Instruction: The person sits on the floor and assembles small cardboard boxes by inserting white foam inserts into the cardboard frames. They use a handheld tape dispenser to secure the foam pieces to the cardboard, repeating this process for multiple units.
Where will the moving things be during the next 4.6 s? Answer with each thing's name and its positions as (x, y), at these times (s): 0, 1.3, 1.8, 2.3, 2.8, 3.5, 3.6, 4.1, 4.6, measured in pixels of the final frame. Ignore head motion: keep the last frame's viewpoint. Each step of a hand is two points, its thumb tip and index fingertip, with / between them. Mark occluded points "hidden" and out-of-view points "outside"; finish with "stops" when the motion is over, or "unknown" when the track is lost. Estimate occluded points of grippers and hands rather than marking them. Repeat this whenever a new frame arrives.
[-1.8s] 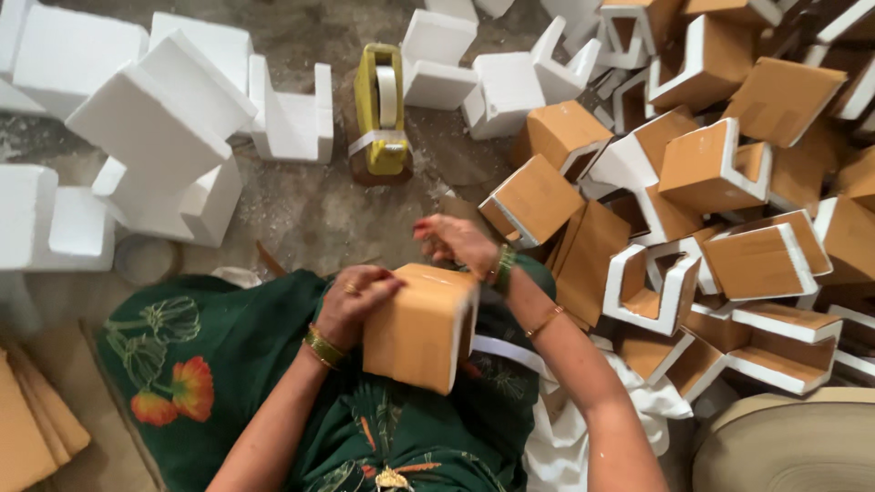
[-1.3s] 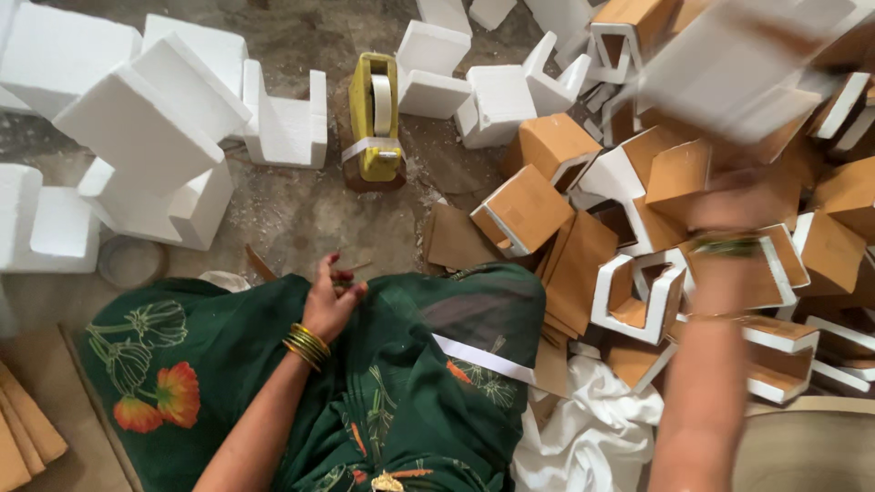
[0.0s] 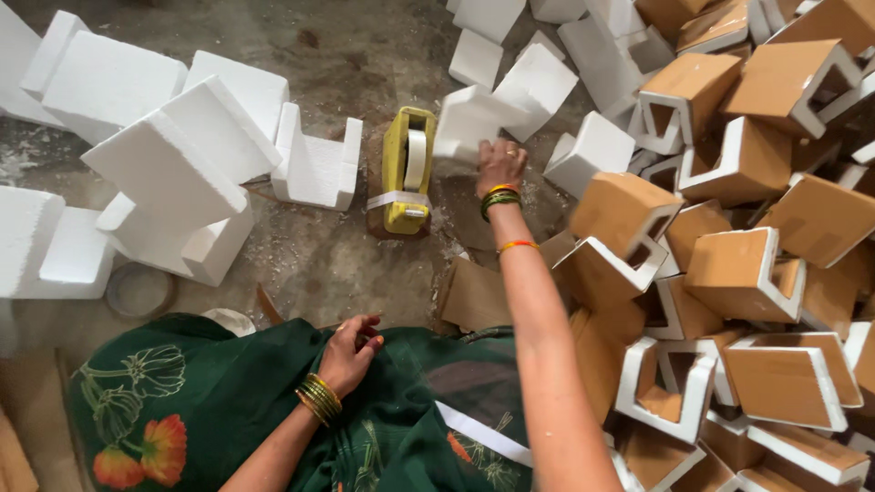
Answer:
white U-shaped foam insert: (474, 126) (396, 319) (426, 346) (532, 369) (545, 368) (424, 330) (418, 333) (395, 323) (403, 315)
long outer cardboard strip: (476, 294) (476, 294) (476, 294) (453, 288) (455, 289) (370, 315) (369, 315) (431, 275) (440, 277)
left hand: (378, 339)/(375, 319) (383, 333)/(317, 291) (342, 298)/(354, 292) (415, 300)/(421, 266) (421, 298)/(439, 255) (349, 295)/(342, 281) (349, 293)/(342, 280) (355, 286)/(358, 280) (356, 275)/(363, 278)
right hand: (478, 168)/(487, 134) (433, 331)/(434, 278) (436, 335)/(467, 305) (516, 373)/(534, 364) (510, 365)/(534, 366) (410, 333)/(433, 319) (405, 335)/(429, 321) (390, 337)/(409, 318) (381, 349)/(403, 325)

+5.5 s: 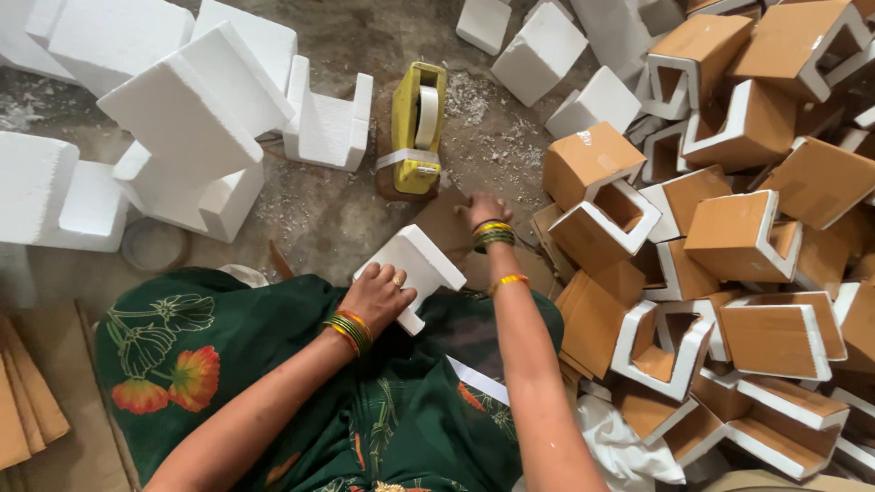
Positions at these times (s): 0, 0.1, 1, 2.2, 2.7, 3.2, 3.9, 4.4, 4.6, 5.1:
white U-shaped foam insert: (412, 273) (409, 272) (411, 232) (396, 214) (393, 232) (408, 230) (407, 240) (405, 234) stops
long outer cardboard strip: (439, 228) (439, 228) (439, 228) (439, 228) (439, 228) (439, 228) (380, 308) stops
brown cardboard liner strip: hidden hidden hidden (434, 207) (421, 219) (406, 226) (408, 238) (405, 234) (407, 235) (404, 228)
left hand: (399, 299)/(400, 298) (400, 298)/(400, 297) (425, 281)/(409, 261) (394, 227)/(391, 203) (380, 223)/(377, 205) (388, 237)/(389, 230) (386, 227)/(376, 191) (385, 220)/(374, 190) (382, 229)/(373, 201) (376, 227)/(374, 201)
right hand: (457, 207)/(470, 196) (449, 214)/(452, 210) (549, 227)/(551, 226) (389, 217)/(422, 198) (392, 245)/(392, 242) (426, 225)/(420, 218) (421, 232)/(425, 223) (439, 253)/(442, 241) (430, 246)/(430, 234) (403, 263)/(410, 241)

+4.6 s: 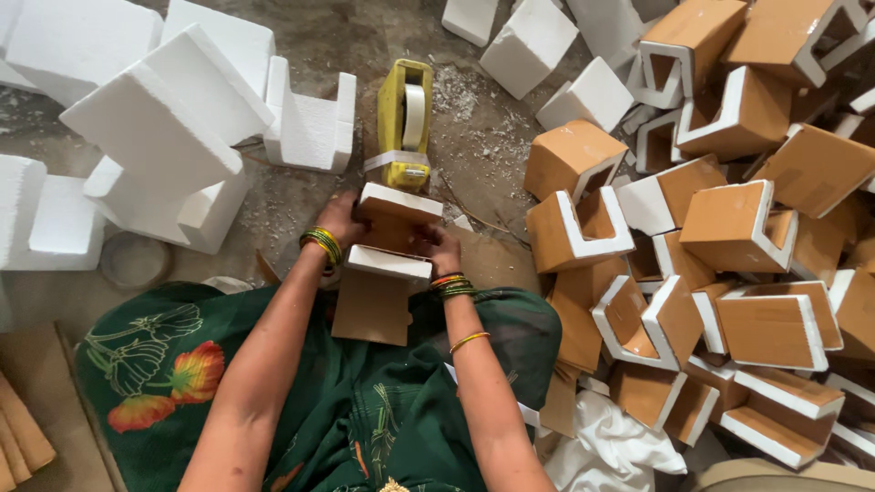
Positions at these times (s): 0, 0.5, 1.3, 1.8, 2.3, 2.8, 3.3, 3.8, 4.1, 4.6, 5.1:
white U-shaped foam insert: (395, 234) (393, 228) (390, 235) (390, 235) (390, 236) (402, 238) (391, 238) (401, 255) (400, 260) (390, 247) (395, 249)
long outer cardboard strip: (372, 305) (375, 304) (371, 310) (371, 309) (369, 311) (380, 312) (362, 308) (375, 323) (378, 330) (373, 321) (377, 318)
brown cardboard liner strip: (395, 231) (391, 225) (389, 232) (387, 233) (387, 233) (400, 237) (388, 238) (395, 255) (394, 260) (390, 248) (399, 249)
left hand: (368, 226)/(359, 197) (363, 224)/(359, 197) (367, 220)/(342, 199) (365, 215)/(352, 207) (364, 217)/(358, 188) (372, 218)/(364, 189) (365, 222)/(360, 198) (369, 233)/(376, 202) (377, 233)/(385, 209) (381, 210)/(372, 196) (390, 225)/(393, 200)
right hand: (419, 242)/(419, 230) (389, 263)/(395, 240) (402, 276)/(393, 258) (381, 278)/(390, 248) (383, 269)/(398, 251) (410, 229)/(423, 212) (408, 229)/(418, 211) (416, 230)/(420, 211) (412, 236)/(421, 202) (404, 231)/(408, 208) (405, 215)/(409, 204)

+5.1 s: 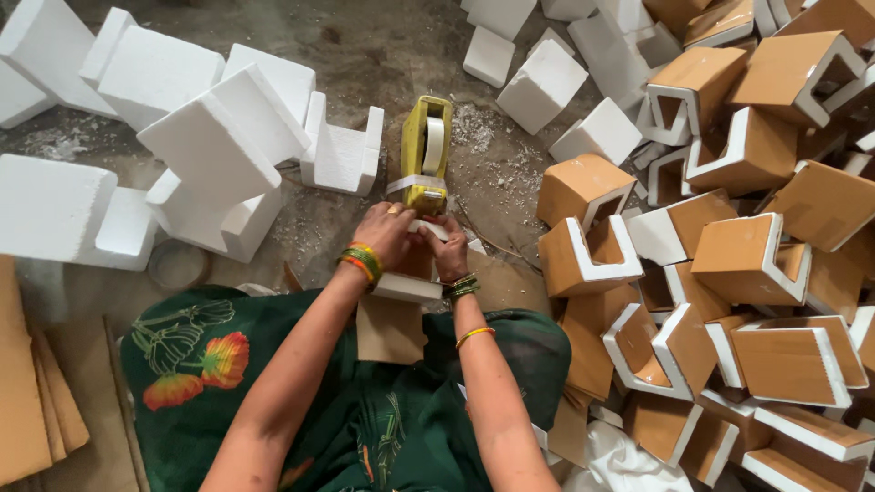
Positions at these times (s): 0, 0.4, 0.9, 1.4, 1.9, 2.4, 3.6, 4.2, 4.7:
white U-shaped foam insert: (410, 260) (415, 267) (408, 270) (411, 268) (412, 273) (413, 277) (411, 288) (409, 278) (415, 279)
long outer cardboard strip: (390, 327) (390, 333) (388, 333) (385, 334) (387, 339) (387, 341) (394, 347) stops
brown cardboard liner strip: (414, 260) (419, 265) (416, 267) (419, 263) (423, 269) (420, 277) (420, 288) (411, 277) (414, 277)
left hand: (407, 237)/(411, 214) (414, 235)/(422, 225) (413, 241)/(418, 227) (415, 259)/(409, 225) (411, 248)/(412, 225) (411, 256)/(411, 231) (400, 273)/(409, 237) (396, 266)/(399, 225) (396, 254)/(407, 231)
right hand: (421, 229)/(426, 220) (456, 203)/(454, 197) (436, 239)/(434, 232) (428, 268)/(424, 260) (424, 270)/(417, 265) (463, 243)/(463, 233) (429, 260)/(428, 237) (426, 261)/(428, 253) (478, 212)/(480, 192)

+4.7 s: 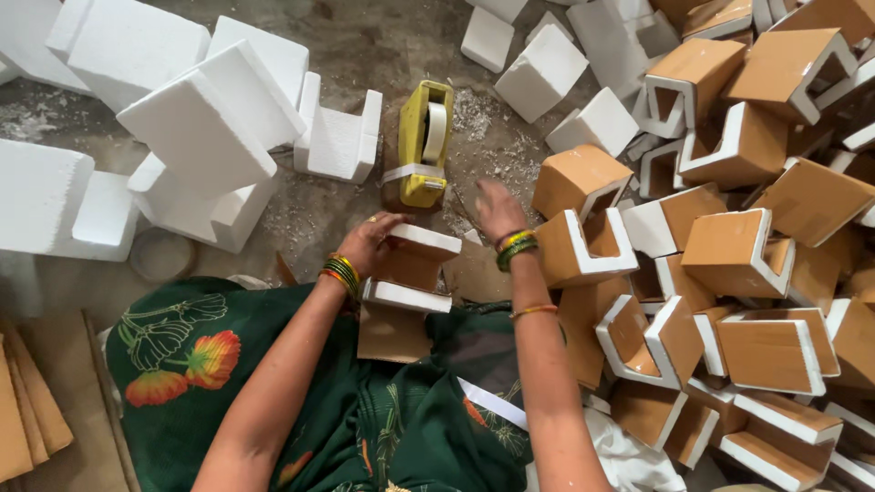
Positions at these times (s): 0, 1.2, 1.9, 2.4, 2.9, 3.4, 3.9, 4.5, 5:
white U-shaped foam insert: (414, 268) (418, 265) (419, 262) (417, 263) (420, 265) (421, 268) (419, 265) (435, 254) (414, 263)
long outer cardboard strip: (394, 331) (400, 327) (403, 326) (401, 327) (403, 327) (403, 330) (394, 326) (416, 246) hidden
brown cardboard liner strip: (413, 265) (415, 260) (409, 259) (405, 259) (416, 264) (418, 270) (415, 269) (433, 260) (419, 265)
left hand: (395, 242)/(407, 218) (400, 242)/(407, 215) (391, 240)/(406, 211) (402, 243)/(397, 216) (395, 241)/(401, 227) (410, 252)/(411, 224) (392, 255)/(386, 221) (411, 260)/(407, 219) (416, 250)/(419, 215)
right hand: (478, 200)/(480, 179) (421, 280)/(419, 274) (408, 270)/(407, 259) (410, 255)/(418, 253) (419, 224)/(425, 218) (431, 213)/(431, 209) (415, 245)/(407, 220) (450, 251)/(478, 253) (429, 246)/(432, 218)

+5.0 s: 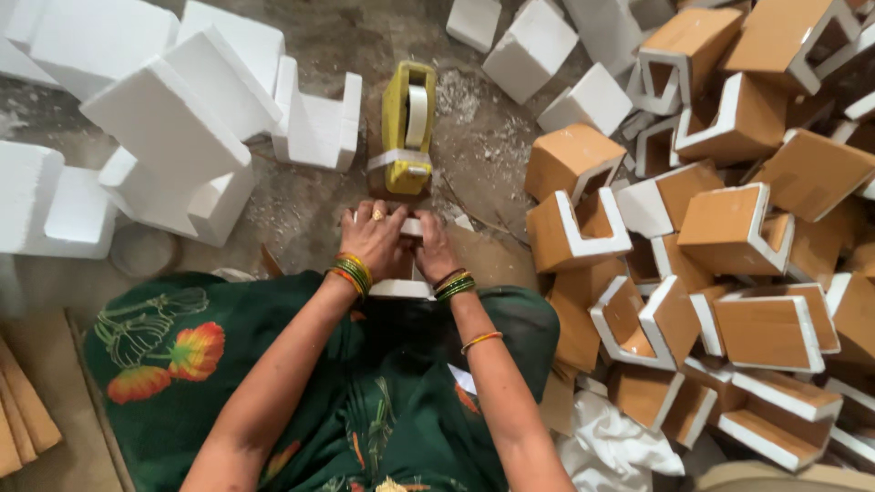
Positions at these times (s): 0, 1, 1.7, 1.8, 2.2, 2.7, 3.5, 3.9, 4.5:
left hand: (401, 244)/(402, 209) (407, 253)/(405, 212) (407, 248)/(391, 217) (406, 245)/(392, 216) (388, 237)/(394, 205) (382, 238)/(374, 195) (368, 234)/(385, 209) (382, 239)/(388, 211) (398, 249)/(392, 220)
right hand: (415, 239)/(417, 212) (415, 256)/(414, 249) (408, 232)/(405, 223) (421, 242)/(416, 232) (417, 252)/(420, 230) (421, 257)/(425, 244) (422, 177)/(421, 173) (395, 258)/(402, 256) (404, 200)/(412, 199)

